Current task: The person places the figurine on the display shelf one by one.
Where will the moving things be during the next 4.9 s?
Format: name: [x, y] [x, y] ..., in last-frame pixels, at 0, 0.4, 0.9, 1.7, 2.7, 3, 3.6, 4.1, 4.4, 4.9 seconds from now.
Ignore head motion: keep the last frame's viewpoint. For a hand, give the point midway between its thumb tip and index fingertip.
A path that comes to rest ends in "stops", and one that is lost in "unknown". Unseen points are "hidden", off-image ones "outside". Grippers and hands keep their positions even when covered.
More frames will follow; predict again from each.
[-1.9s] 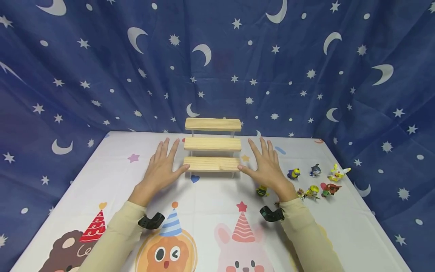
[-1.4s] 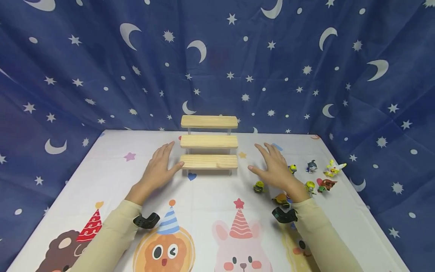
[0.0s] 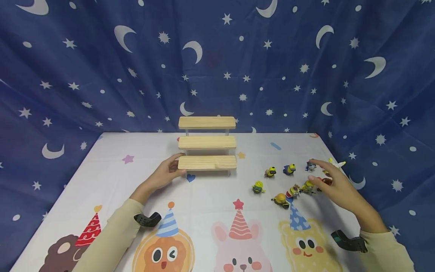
yellow Pikachu figurine with white hat: [334, 165] [334, 165] [334, 165] [334, 165] [334, 165] [334, 165] [334, 165] [331, 167] [332, 166] [322, 150]
right hand: [308, 168] [327, 173] [330, 179] [330, 182] [341, 176] [345, 169] [340, 163] [333, 166] [337, 162] [327, 147]

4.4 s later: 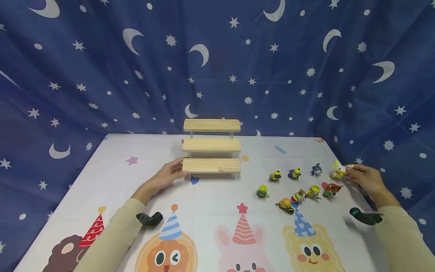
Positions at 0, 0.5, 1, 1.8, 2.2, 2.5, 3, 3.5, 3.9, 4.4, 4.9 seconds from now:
yellow Pikachu figurine with white hat: [338, 171] [329, 154] [298, 144] [264, 139] [250, 135] [239, 130] [215, 125] [199, 119] [192, 117] stops
right hand: [344, 167] [333, 151] [304, 141] [270, 135] [255, 130] [243, 126] [220, 120] [204, 113] [196, 110] stops

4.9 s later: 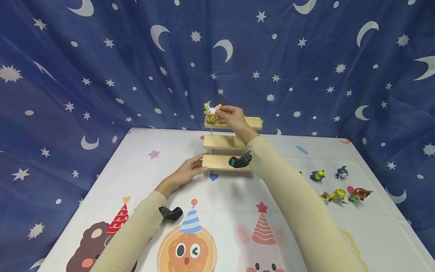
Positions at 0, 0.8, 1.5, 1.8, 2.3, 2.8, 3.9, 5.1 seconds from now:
minion figurine in green outfit: [283, 192] [283, 192] [283, 192] [283, 192] [283, 192] [283, 192] [283, 192] [280, 174]
right hand: [217, 109] [216, 109] [227, 101] [239, 94] [257, 107] [274, 140] [283, 184] [279, 171]

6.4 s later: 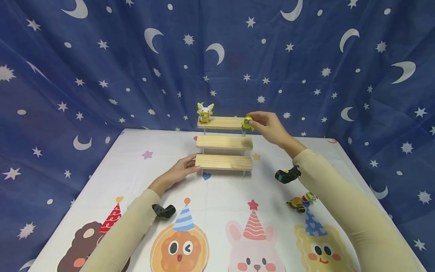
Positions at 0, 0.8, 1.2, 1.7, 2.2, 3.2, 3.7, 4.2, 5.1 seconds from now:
minion figurine in green outfit: [247, 123] [230, 118] [225, 115] stops
right hand: [247, 119] [229, 113] [224, 110] [223, 111] [222, 112] [221, 111] [236, 103] [248, 110] [276, 140]

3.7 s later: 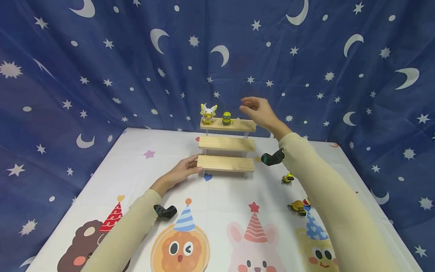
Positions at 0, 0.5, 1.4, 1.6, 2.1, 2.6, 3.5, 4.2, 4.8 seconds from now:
minion figurine with orange hat: [298, 206] [298, 206] [298, 206] [298, 206] [298, 206] [298, 206] [298, 206] [299, 207] [296, 217]
right hand: [240, 105] [252, 112] [279, 143] [280, 154] [292, 159] [306, 168] [304, 206] [298, 208] [294, 214]

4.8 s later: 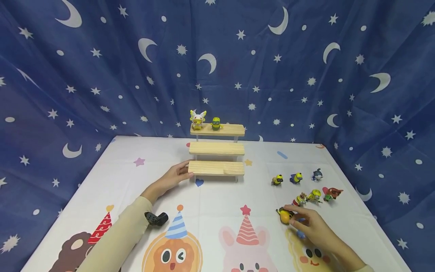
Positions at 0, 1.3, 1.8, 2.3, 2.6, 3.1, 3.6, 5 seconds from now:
minion figurine with orange hat: [285, 216] [279, 186] [275, 160] [261, 143] [253, 133] [240, 125] [234, 123] [233, 125]
right hand: [284, 214] [279, 185] [275, 158] [260, 142] [252, 132] [239, 123] [234, 121] [232, 120]

